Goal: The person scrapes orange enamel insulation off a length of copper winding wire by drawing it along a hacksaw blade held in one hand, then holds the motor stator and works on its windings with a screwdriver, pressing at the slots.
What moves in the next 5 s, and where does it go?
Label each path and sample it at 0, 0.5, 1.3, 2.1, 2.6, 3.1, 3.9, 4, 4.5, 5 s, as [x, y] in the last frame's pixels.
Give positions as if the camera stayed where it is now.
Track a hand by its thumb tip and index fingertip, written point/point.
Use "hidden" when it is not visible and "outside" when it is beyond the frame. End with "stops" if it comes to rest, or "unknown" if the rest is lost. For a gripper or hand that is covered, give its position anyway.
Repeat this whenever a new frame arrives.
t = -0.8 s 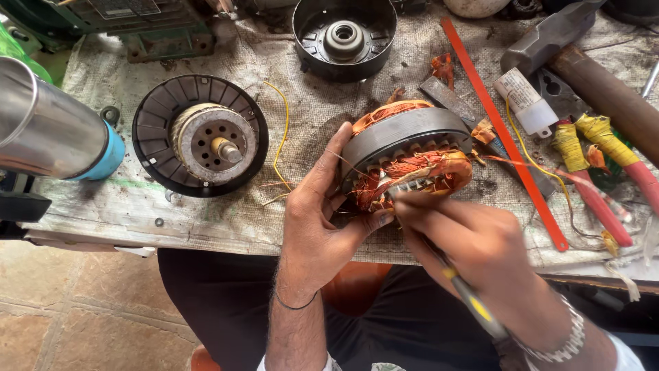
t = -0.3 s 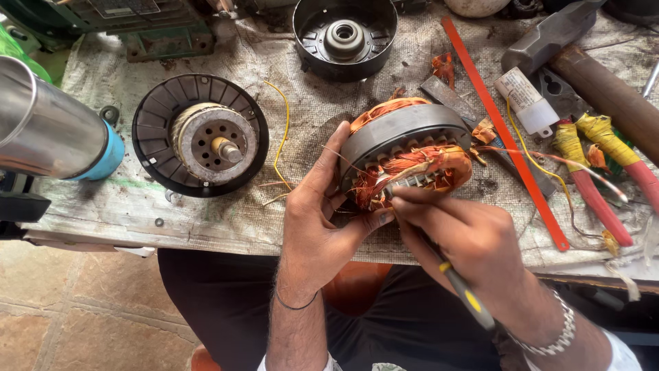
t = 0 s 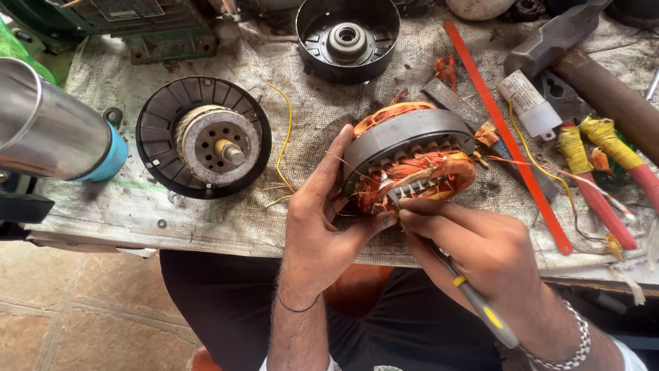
motor stator with copper windings: [408, 157] [406, 156] [408, 155] [405, 154] [401, 155] [400, 154] [398, 153] [399, 152] [388, 157] [401, 159]
screwdriver with grey and yellow handle: [459, 280] [444, 270] [473, 265] [459, 256] [449, 260] [457, 264] [469, 279] [467, 272] [451, 286] [445, 288]
left hand: [394, 217]/[349, 126] [394, 214]/[346, 124] [399, 214]/[349, 124] [395, 212]/[345, 121] [390, 210]/[338, 125] [391, 210]/[338, 122] [388, 207]/[336, 123] [390, 207]/[336, 123] [375, 213]/[328, 132] [385, 217]/[340, 134]
right hand: [409, 230]/[407, 213] [408, 232]/[405, 214] [411, 213]/[422, 207] [404, 211]/[415, 205] [402, 214]/[409, 204] [407, 216]/[413, 207] [411, 216]/[418, 200] [411, 214]/[414, 195] [397, 226]/[399, 200] [399, 235]/[394, 205]

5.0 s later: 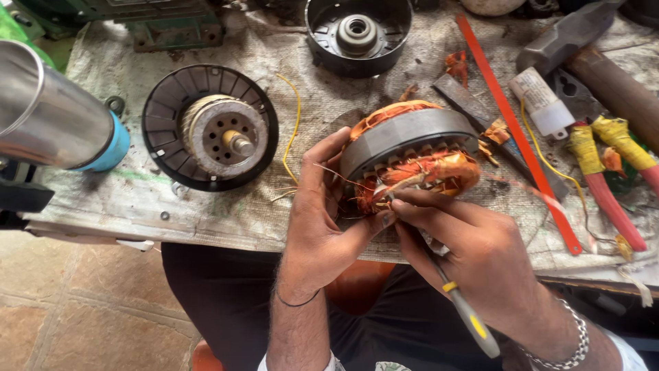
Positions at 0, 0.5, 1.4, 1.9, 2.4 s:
screwdriver with grey and yellow handle: [450, 286] [468, 287] [469, 282] [482, 272] [465, 262]
left hand: [390, 214]/[347, 128] [403, 222]/[362, 118] stops
right hand: [404, 233]/[400, 202] [414, 232]/[410, 205] [409, 229]/[406, 207] [409, 222]/[406, 203] [409, 216]/[408, 197]

